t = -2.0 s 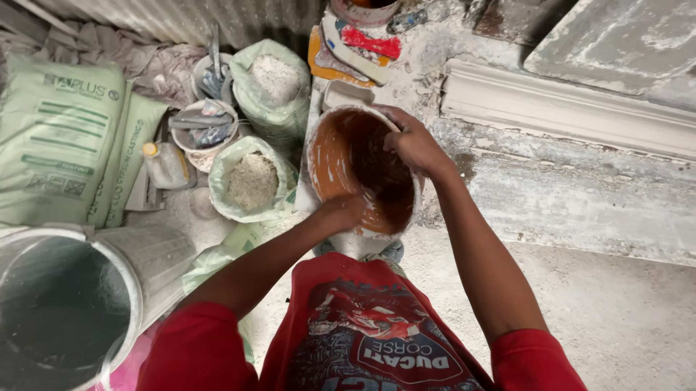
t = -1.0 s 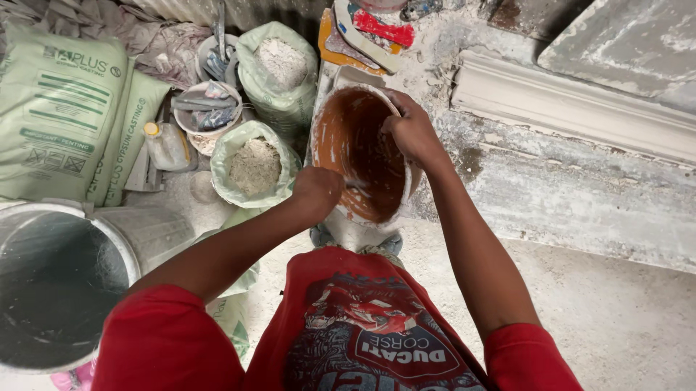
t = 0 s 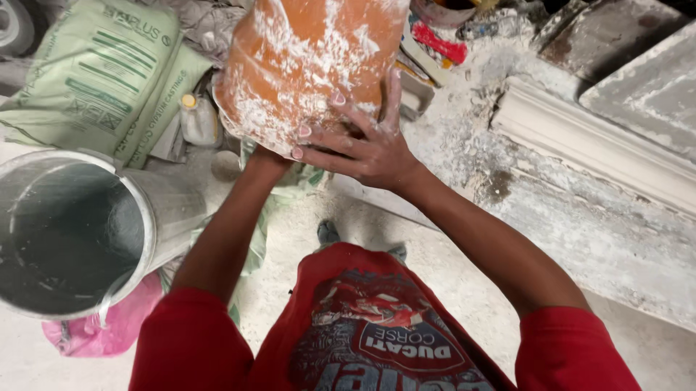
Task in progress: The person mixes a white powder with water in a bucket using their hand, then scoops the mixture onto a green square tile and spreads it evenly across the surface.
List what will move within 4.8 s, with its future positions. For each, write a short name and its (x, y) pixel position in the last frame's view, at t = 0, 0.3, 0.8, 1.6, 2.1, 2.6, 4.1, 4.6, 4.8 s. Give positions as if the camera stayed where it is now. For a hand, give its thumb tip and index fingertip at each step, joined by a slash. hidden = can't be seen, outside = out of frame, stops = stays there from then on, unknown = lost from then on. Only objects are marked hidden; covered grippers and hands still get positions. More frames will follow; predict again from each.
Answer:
orange plaster-stained bucket: (310, 71) (297, 43) (452, 76) (447, 144) (428, 165) (420, 169) (442, 154) (445, 165) (450, 146)
purple-handled putty knife: hidden hidden (313, 96) (468, 30) stops
wide yellow paintbrush: hidden outside outside outside outside outside hidden (498, 151) (465, 146)
left hand: (313, 120)/(304, 109) (309, 118)/(300, 109) (303, 125)/(299, 109) (449, 7)/outside outside outside (426, 156)/(414, 153) (475, 154)/(488, 149) (443, 143)/(450, 136)
right hand: (319, 153)/(301, 152) (305, 135)/(286, 141) (506, 143)/(533, 77) (496, 164)/(499, 134) (481, 175)/(475, 151) (475, 178)/(470, 157) (456, 212)/(496, 176) (503, 156)/(501, 145) (516, 135)/(506, 114)

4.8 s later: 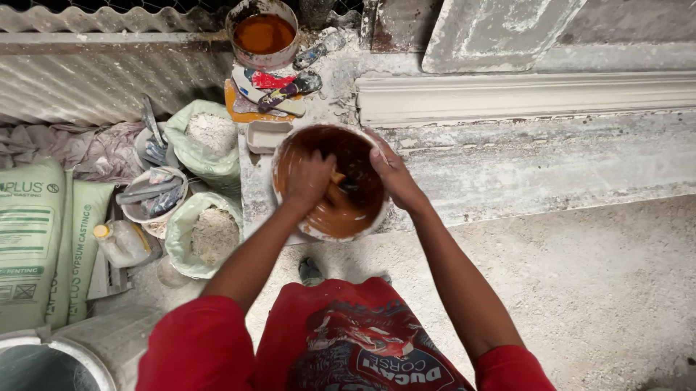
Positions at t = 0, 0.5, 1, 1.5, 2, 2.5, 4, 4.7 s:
orange plaster-stained bucket: (331, 181) (326, 193) (323, 193) (319, 193) (315, 178) (314, 177) (375, 187) (480, 244)
wide yellow paintbrush: (338, 178) (336, 190) (335, 201) (340, 203) (345, 205) (345, 205) (294, 105) (266, 49)
left hand: (333, 175)/(335, 166) (339, 180)/(337, 175) (340, 177)/(343, 162) (343, 183)/(343, 174) (337, 202)/(344, 198) (332, 198)/(341, 193) (312, 104)/(313, 105) (264, 52)/(266, 50)
right hand: (370, 150)/(362, 132) (341, 153)/(331, 138) (320, 152)/(312, 141) (309, 146)/(305, 136) (319, 126)/(318, 122) (328, 125)/(325, 120) (416, 189)/(411, 185) (498, 279)/(491, 269)

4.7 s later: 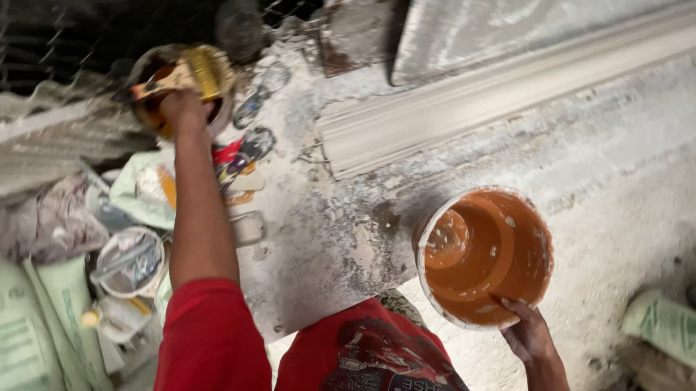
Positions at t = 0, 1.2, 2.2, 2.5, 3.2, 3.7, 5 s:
orange plaster-stained bucket: (483, 257) (634, 290) outside outside outside outside outside
left hand: (185, 81)/(187, 75) (631, 249)/(619, 242) outside outside outside outside outside
right hand: (506, 300)/(496, 282) (603, 328)/(602, 318) outside outside outside outside outside

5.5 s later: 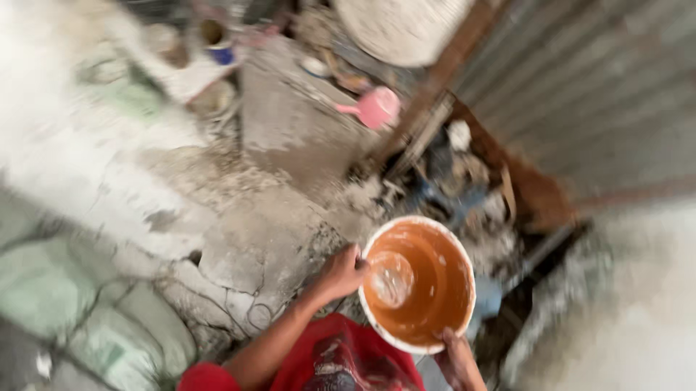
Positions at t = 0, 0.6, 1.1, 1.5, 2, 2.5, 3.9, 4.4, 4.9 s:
orange plaster-stained bucket: (416, 285) (338, 267) (312, 261) (289, 211) (282, 208) (291, 210) stops
pink plastic water dipper: (376, 108) (376, 108) (376, 108) (376, 108) (376, 108) (376, 108) (362, 196) (363, 193) (358, 192)
left hand: (366, 265)/(355, 263) (289, 295)/(285, 304) (274, 284)/(273, 292) (274, 233)/(274, 240) (277, 224)/(276, 229) (330, 146)/(325, 136) (353, 210)/(350, 211) stops
right hand: (442, 331)/(436, 318) (370, 267)/(363, 261) (345, 258)/(344, 262) (324, 210)/(331, 204) (329, 225)/(328, 219) (369, 212)/(363, 208) (366, 193)/(369, 190) stops

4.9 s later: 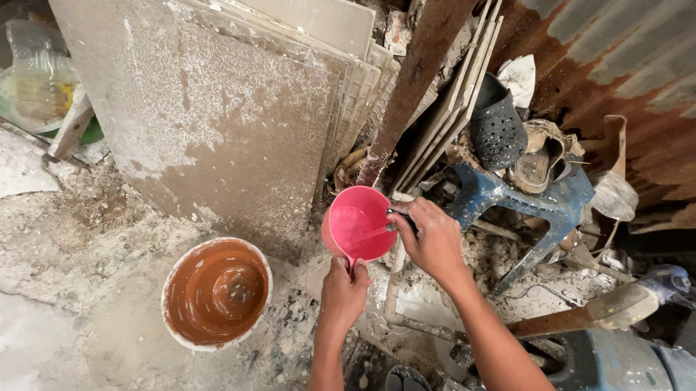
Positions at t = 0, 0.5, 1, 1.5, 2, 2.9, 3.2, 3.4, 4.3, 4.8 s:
right hand: (390, 217)/(399, 211) (392, 217)/(396, 208) (403, 211)/(399, 206) (414, 217)/(400, 206) stops

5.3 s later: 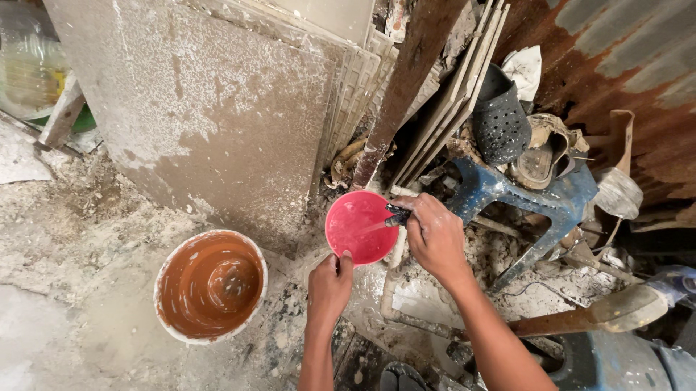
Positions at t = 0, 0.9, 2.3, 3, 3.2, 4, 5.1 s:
right hand: (416, 217)/(398, 202) (417, 215)/(400, 199) (419, 214)/(399, 197) (420, 213)/(400, 196) (420, 213)/(400, 197) (420, 213)/(399, 197) (428, 223)/(416, 234)

